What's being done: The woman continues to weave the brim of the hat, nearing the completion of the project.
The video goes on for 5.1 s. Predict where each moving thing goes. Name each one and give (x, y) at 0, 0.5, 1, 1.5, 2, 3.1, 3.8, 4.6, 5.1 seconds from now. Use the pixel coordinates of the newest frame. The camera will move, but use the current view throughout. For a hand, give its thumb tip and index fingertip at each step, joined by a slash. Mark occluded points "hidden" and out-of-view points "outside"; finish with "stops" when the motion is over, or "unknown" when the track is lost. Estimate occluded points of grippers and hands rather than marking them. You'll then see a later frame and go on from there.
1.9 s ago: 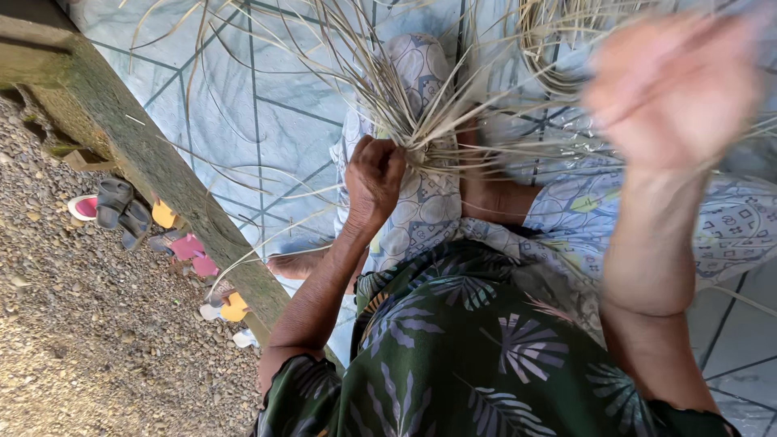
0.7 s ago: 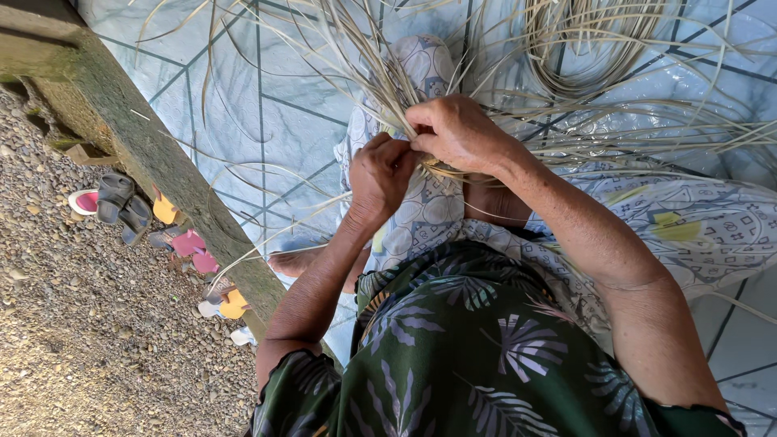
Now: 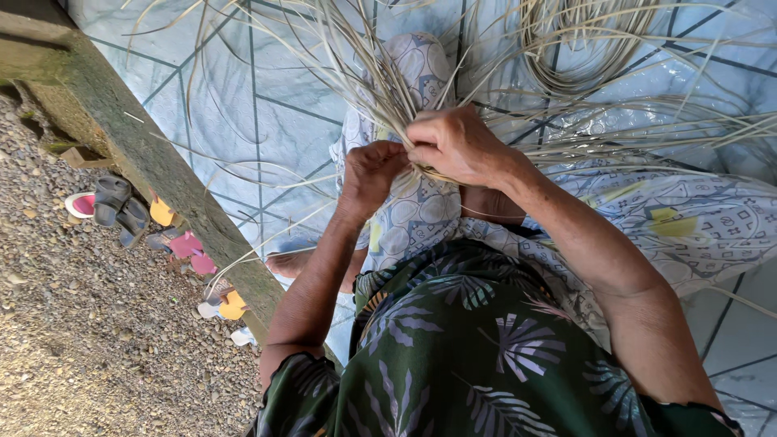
partly woven straw hat with loose ends: (419, 164) (422, 166) (417, 166) (420, 163) (420, 153) (410, 146) (417, 148) stops
left hand: (411, 156)/(414, 157) (407, 159)/(406, 161) (404, 153)/(409, 156) (413, 152)/(411, 164) (413, 148)/(409, 159) (400, 140)/(397, 148) (274, 87)/(275, 93) (262, 123)/(267, 124) (386, 190)/(442, 178)
right hand: (410, 149)/(417, 152) (395, 136)/(418, 147) (418, 161)/(418, 160) (410, 136)/(406, 139) (424, 182)/(427, 184) (604, 180)/(578, 199) (434, 174)/(436, 177) (548, 81)/(551, 92) (432, 227)/(432, 219)

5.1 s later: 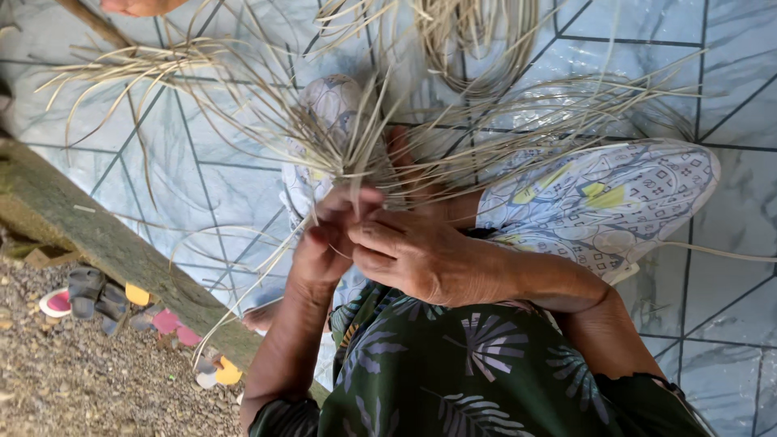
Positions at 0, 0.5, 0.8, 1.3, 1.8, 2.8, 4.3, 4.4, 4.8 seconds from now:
long pale straw strip: (350, 225) (296, 189) (306, 184) (269, 157) (368, 166) (314, 169) (260, 201) (294, 197) (336, 177)
left hand: (310, 231)/(368, 205) (112, 152)/(124, 161) (87, 137)/(87, 144) outside (369, 177)/(365, 168) (206, 185)/(211, 186) (232, 220)/(227, 222) (284, 205)/(283, 204) (333, 181)/(330, 183)
right hand: (361, 256)/(360, 248) (460, 218)/(458, 211) (488, 215)/(483, 207) (505, 179)/(496, 166) (375, 163)/(378, 156) (411, 160)/(414, 156) unknown

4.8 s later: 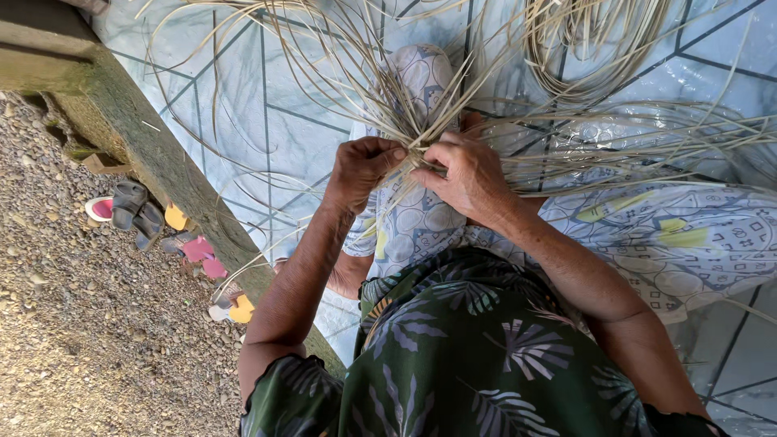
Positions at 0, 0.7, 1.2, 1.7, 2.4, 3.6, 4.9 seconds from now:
partly woven straw hat with loose ends: (415, 158) (415, 166) (412, 173) (419, 176) stops
long pale straw strip: (410, 151) (470, 137) (453, 108) (462, 129) (450, 131) (478, 196) (557, 134)
left hand: (407, 154)/(403, 155) (404, 162)/(395, 165) (412, 162)/(403, 165) (412, 167)/(410, 167) (412, 171)/(415, 177) (425, 169)/(424, 173) (419, 163)/(410, 172)
right hand: (416, 171)/(426, 165) (583, 121)/(555, 130) (420, 171)/(411, 164) (404, 155)/(409, 159) (419, 160)/(412, 155) (438, 188)/(431, 186) unknown

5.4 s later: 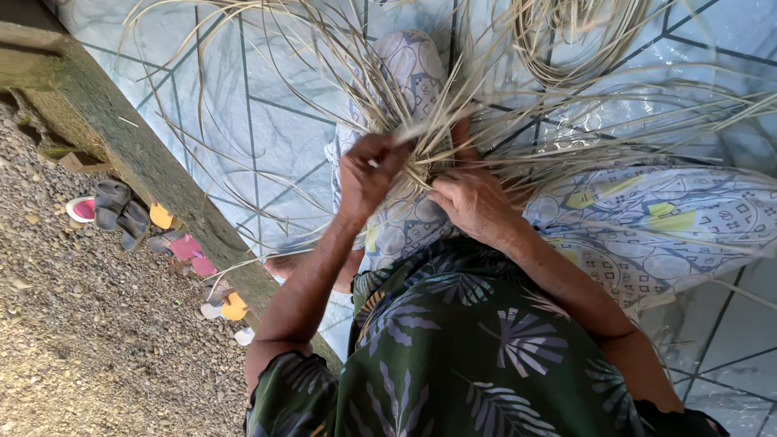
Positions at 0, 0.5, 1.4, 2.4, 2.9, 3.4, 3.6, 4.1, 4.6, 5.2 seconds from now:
long pale straw strip: hidden hidden (536, 70) (363, 146) (362, 146) (462, 155) (455, 124) (429, 142) (410, 143) (350, 134)
left hand: (401, 145)/(400, 140) (391, 157)/(383, 169) (388, 157)/(382, 164) (170, 45)/(181, 70) (112, 10)/(118, 32) (94, 17)/outside (406, 128)/(400, 113) (418, 141)/(422, 142) (344, 137)/(350, 141) (119, 155)/(133, 161)
right hand: (428, 196)/(437, 193) (423, 189)/(435, 190) (534, 76)/(537, 80) (533, 212)/(534, 209) (552, 225)/(553, 227) (505, 133)/(505, 117) (454, 132)/(456, 120) (439, 145)/(436, 140) (465, 158)/(463, 158) (573, 127)/(575, 117)

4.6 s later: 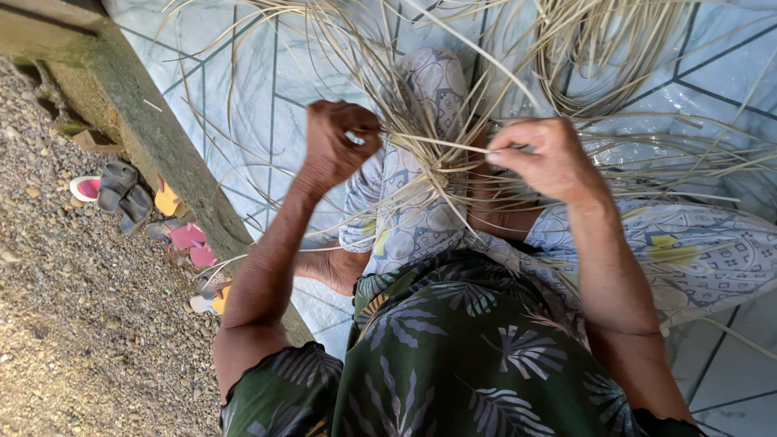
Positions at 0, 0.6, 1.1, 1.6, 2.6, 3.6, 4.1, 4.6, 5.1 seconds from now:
partly woven straw hat with loose ends: (435, 170) (435, 170) (435, 170) (435, 170) (435, 170) (435, 174) (440, 178) (437, 179) (447, 183)
long pale straw strip: (437, 142) (378, 129) (443, 155) (441, 144) (395, 175) (445, 185) (458, 175) (464, 194) (449, 107)
left hand: (372, 131)/(378, 135) (146, 126)/(160, 134) (388, 138)/(395, 112) (441, 151)/(434, 150) (382, 171)/(379, 172) (425, 169)/(418, 172) (423, 164)/(419, 165) (421, 170)/(422, 175) (421, 182)/(414, 184)
right hand: (489, 162)/(487, 162) (594, 144)/(596, 134) (452, 163)/(455, 160) (451, 148)/(447, 149) unknown

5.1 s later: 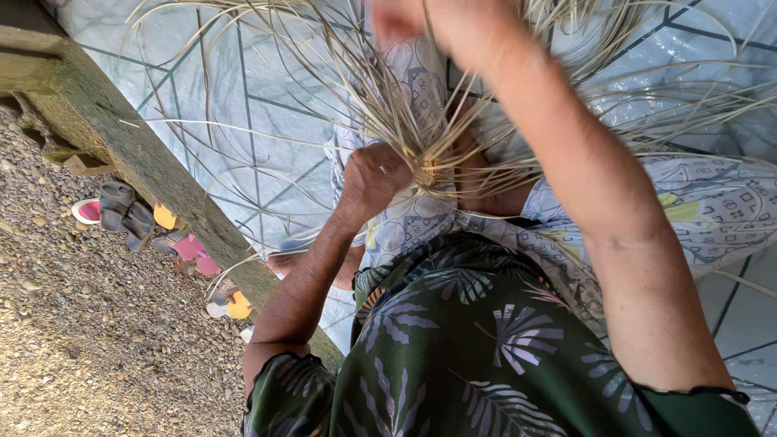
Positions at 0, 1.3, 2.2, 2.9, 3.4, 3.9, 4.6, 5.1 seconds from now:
long pale straw strip: hidden hidden (549, 65) (366, 170) (351, 138) (334, 140) (434, 116) (433, 137)
left hand: (403, 172)/(396, 175) (407, 167)/(401, 169) (417, 164)/(405, 168) (235, 78)/(253, 85) (150, 31)/(155, 49) (72, 34)/(65, 58) (430, 133)/(427, 119) (424, 146)/(426, 145)
right hand: (373, 39)/(390, 64) (479, 175)/(499, 180) (543, 70)/(548, 77) (464, 226)/(463, 222) (513, 211)/(522, 214) (562, 231)/(554, 224) (439, 117)/(444, 108) (436, 142)/(437, 138)

